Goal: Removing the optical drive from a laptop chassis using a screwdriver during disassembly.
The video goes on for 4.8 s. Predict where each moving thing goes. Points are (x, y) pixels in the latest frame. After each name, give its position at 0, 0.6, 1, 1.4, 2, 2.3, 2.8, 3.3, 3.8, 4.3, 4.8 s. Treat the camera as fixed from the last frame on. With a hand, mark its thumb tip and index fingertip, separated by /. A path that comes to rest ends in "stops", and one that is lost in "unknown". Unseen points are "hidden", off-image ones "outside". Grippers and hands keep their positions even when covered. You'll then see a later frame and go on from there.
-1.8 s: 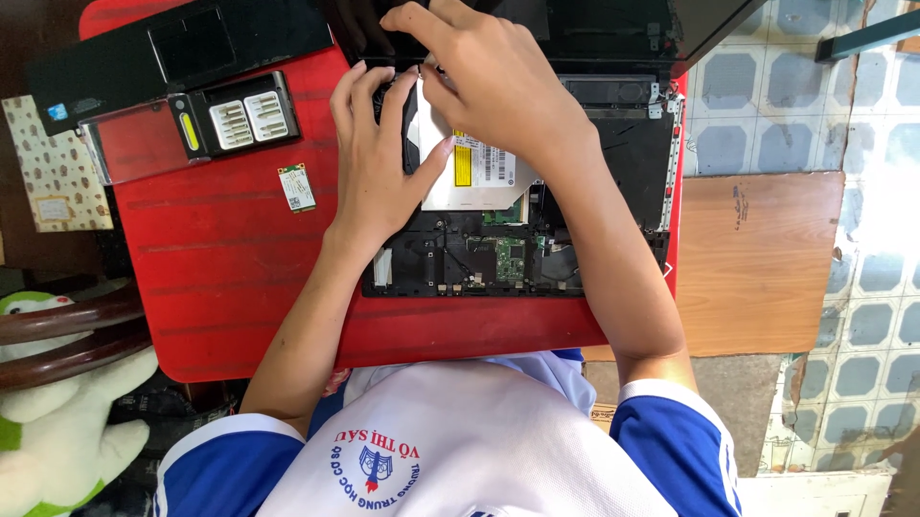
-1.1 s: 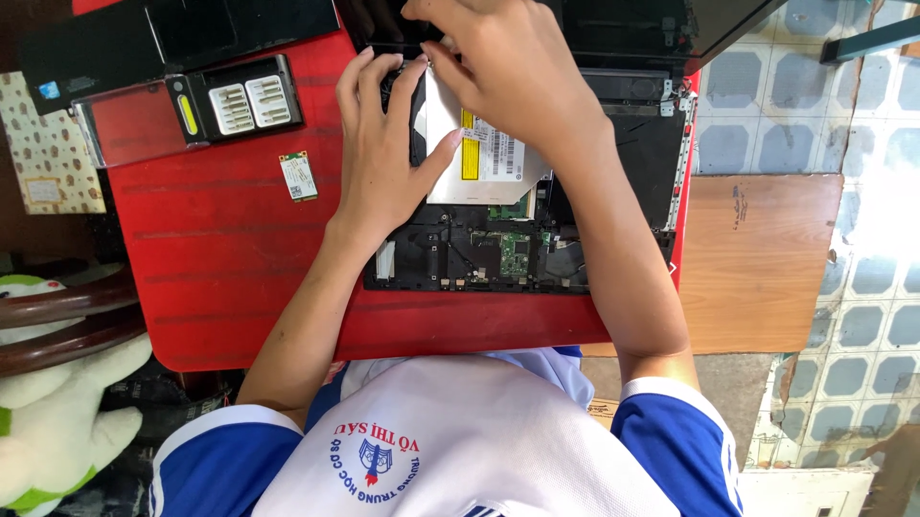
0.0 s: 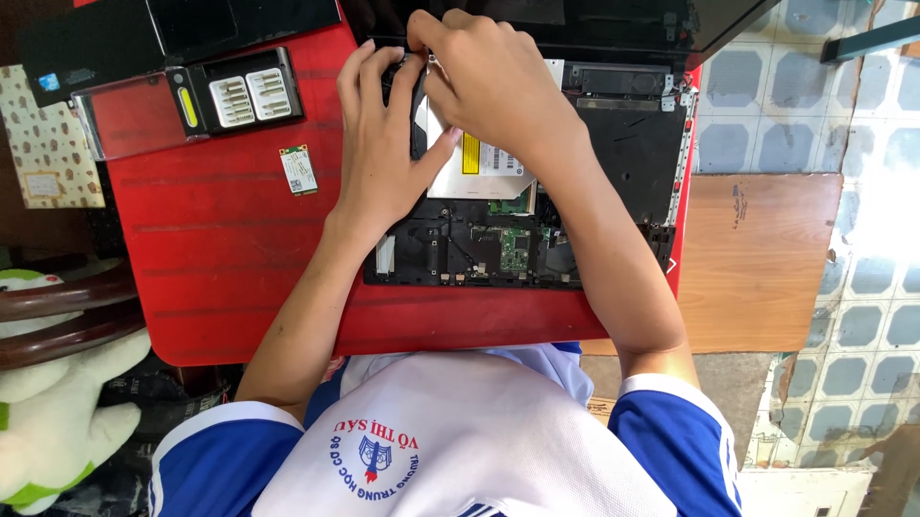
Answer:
left hand: (457, 120)/(424, 60) (459, 119)/(406, 42) stops
right hand: (440, 62)/(431, 52) (441, 45)/(445, 54) (462, 68)/(445, 44) (449, 47)/(442, 45) (450, 59)/(447, 59) (446, 52)/(440, 45) (451, 47)/(445, 47) (437, 42)/(442, 62) (459, 68)/(449, 55) (458, 58)/(452, 61) (436, 16)/(493, 57)

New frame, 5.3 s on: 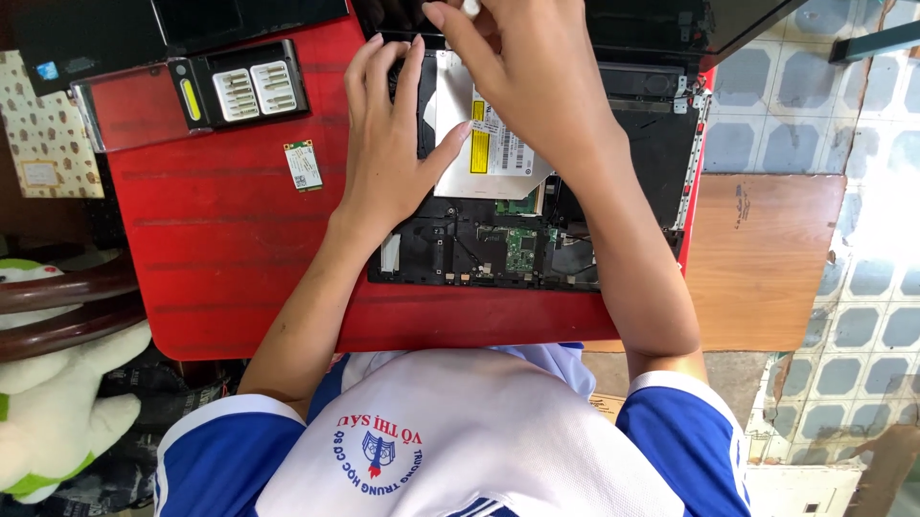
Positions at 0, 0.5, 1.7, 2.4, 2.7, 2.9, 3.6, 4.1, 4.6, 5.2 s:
white screwdriver: (470, 9) (466, 16) hidden hidden hidden hidden hidden (466, 37) (465, 30) hidden
left hand: (469, 118)/(421, 41) (468, 118)/(421, 41) (467, 116)/(421, 41) (462, 118)/(434, 49) stops

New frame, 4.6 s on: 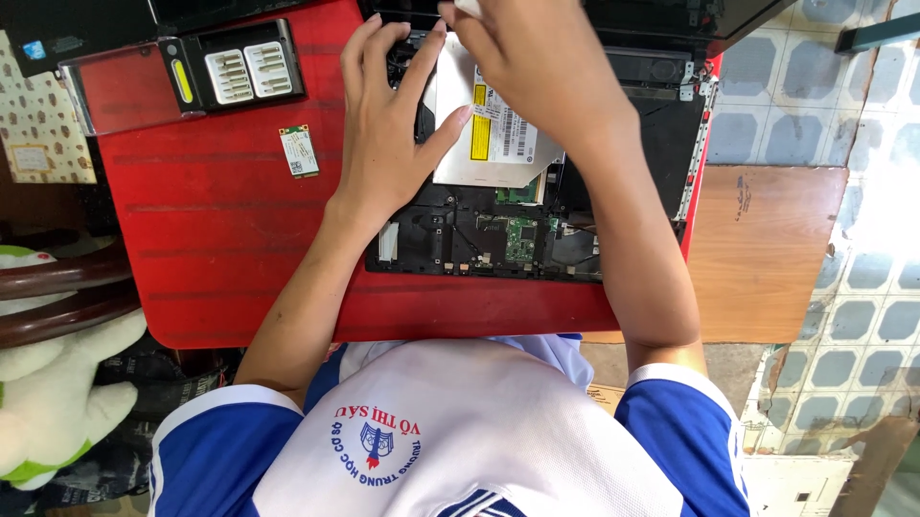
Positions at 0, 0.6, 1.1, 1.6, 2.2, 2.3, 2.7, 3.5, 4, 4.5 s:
silver metal optical drive cover: (494, 115) (494, 115) (494, 115) (494, 115) (494, 115) (494, 115) (494, 115) (494, 115) (494, 115) (541, 136)
white screwdriver: (467, 9) hidden hidden hidden hidden hidden (691, 80) (697, 80) (636, 109) (622, 118)
left hand: (466, 99)/(441, 28) (468, 101)/(435, 31) (467, 104)/(434, 35) (466, 105)/(433, 34) (469, 106)/(436, 32) (469, 105)/(434, 32) (470, 100)/(436, 30) (471, 101)/(438, 26) (498, 118)/(470, 38) (501, 216)/(549, 69)
right hand: (465, 12)/(468, 11) (460, 28)/(464, 28) (475, 25)/outside (476, 39)/(452, 0) (532, 32)/(531, 44) (578, 24)/(590, 39) (679, 79)/(675, 80) (691, 69)/(678, 76) (613, 85)/(608, 102) (591, 94)/(592, 111)

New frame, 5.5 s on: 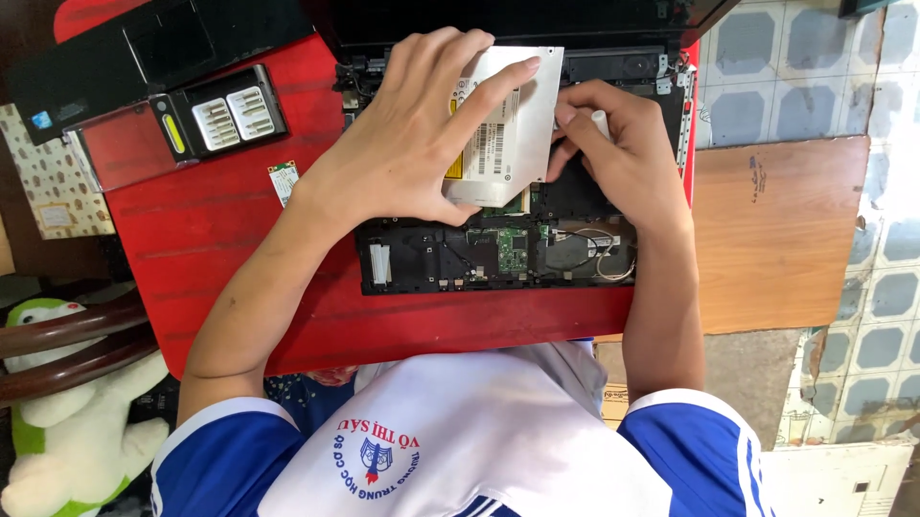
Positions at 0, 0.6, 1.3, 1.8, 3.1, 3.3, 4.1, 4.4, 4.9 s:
silver metal optical drive cover: (489, 126) (489, 121) (480, 130) (461, 148) (465, 143) (463, 147) (462, 152) (469, 158) (480, 165)
white screwdriver: (599, 125) (593, 148) (585, 151) (574, 153) stops
left hand: (479, 209)/(524, 64) (484, 203)/(506, 84) (474, 212)/(500, 92) (497, 226)/(543, 99) (493, 213)/(530, 101) (487, 217)/(522, 98) (486, 214)/(509, 123) (483, 213)/(514, 131) (496, 244)/(519, 139)
right hand: (563, 106)/(544, 116) (564, 103)/(534, 98) (553, 112)/(525, 112) (539, 121)/(525, 136) (539, 116)/(518, 120) stops

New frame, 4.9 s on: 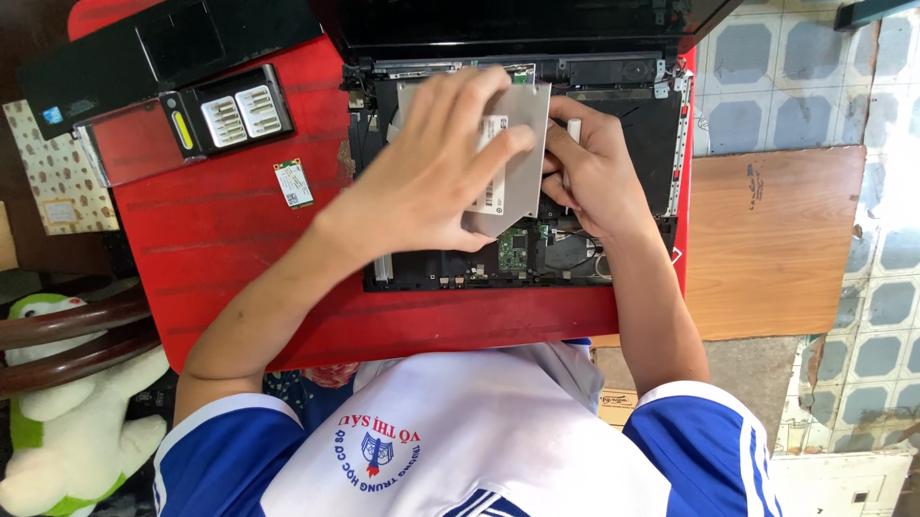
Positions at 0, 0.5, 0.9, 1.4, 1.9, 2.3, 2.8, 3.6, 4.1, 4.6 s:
silver metal optical drive cover: (482, 158) (371, 142) (261, 148) (191, 85) (309, 85) (380, 89) (398, 139) (437, 157) (429, 173) (409, 141)
white screwdriver: (572, 146) (571, 144) (575, 142) (573, 134) (577, 126) (589, 125) (589, 118) (578, 126) (586, 128) (563, 131)
black optical drive body with spindle: (482, 136) (472, 140) (455, 147) (443, 156) (443, 148) (468, 135) (484, 121) (490, 84) stops
left hand: (496, 241)/(519, 135) (319, 267)/(418, 95) (217, 192)/(369, 57) (67, 123)/(252, 6) (103, 62)/outside (258, 69)/outside (304, 106)/(429, 66) (428, 167)/(414, 146) (422, 175)/(398, 131) (422, 150)/(378, 113)
right hand: (537, 118)/(515, 120) (546, 117)/(524, 113) (550, 120)/(526, 113) (544, 111)/(533, 106) (545, 107)/(535, 107) (548, 114)/(540, 109) (547, 114)/(545, 97) (556, 103)/(542, 93) (594, 100)/(561, 117) (571, 116)/(563, 120)

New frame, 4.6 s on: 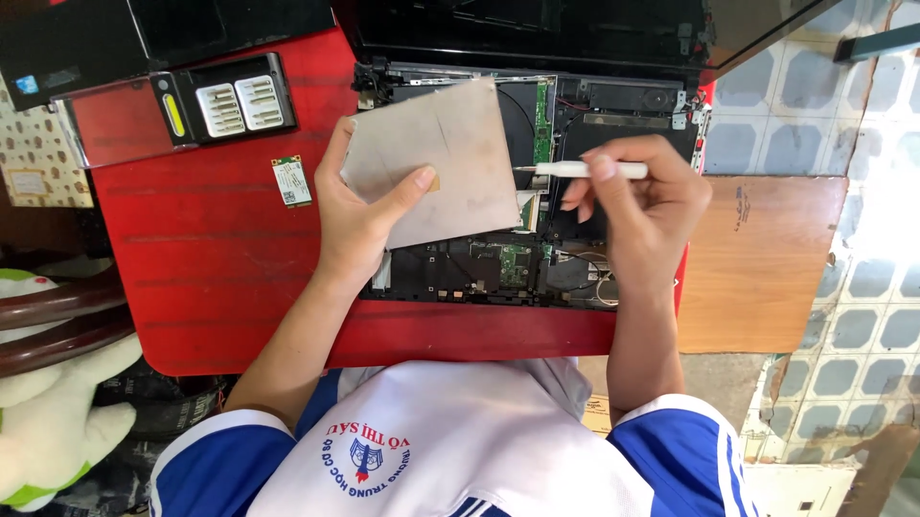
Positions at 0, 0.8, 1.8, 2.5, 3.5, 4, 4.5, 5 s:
silver metal optical drive cover: (430, 165) (452, 148) (380, 97) (460, 134) (476, 145) (479, 148) (477, 145) (471, 145)
white screwdriver: (586, 169) (532, 175) (567, 131) (572, 203) (581, 192) (582, 178) (575, 183) (593, 180)
left hand: (443, 176)/(400, 134) (434, 181)/(409, 126) (321, 140)/(368, 95) (364, 223)/(435, 155) (377, 241)/(451, 165) (376, 242)/(453, 177) (379, 246)/(456, 177) (373, 245)/(450, 172)
right hand: (597, 156)/(587, 158) (537, 169)/(528, 165) (583, 163)/(567, 131) (592, 190)/(568, 210) (613, 171)/(597, 197) (635, 169)/(608, 183) (617, 163)/(597, 175) (644, 147)/(629, 189)

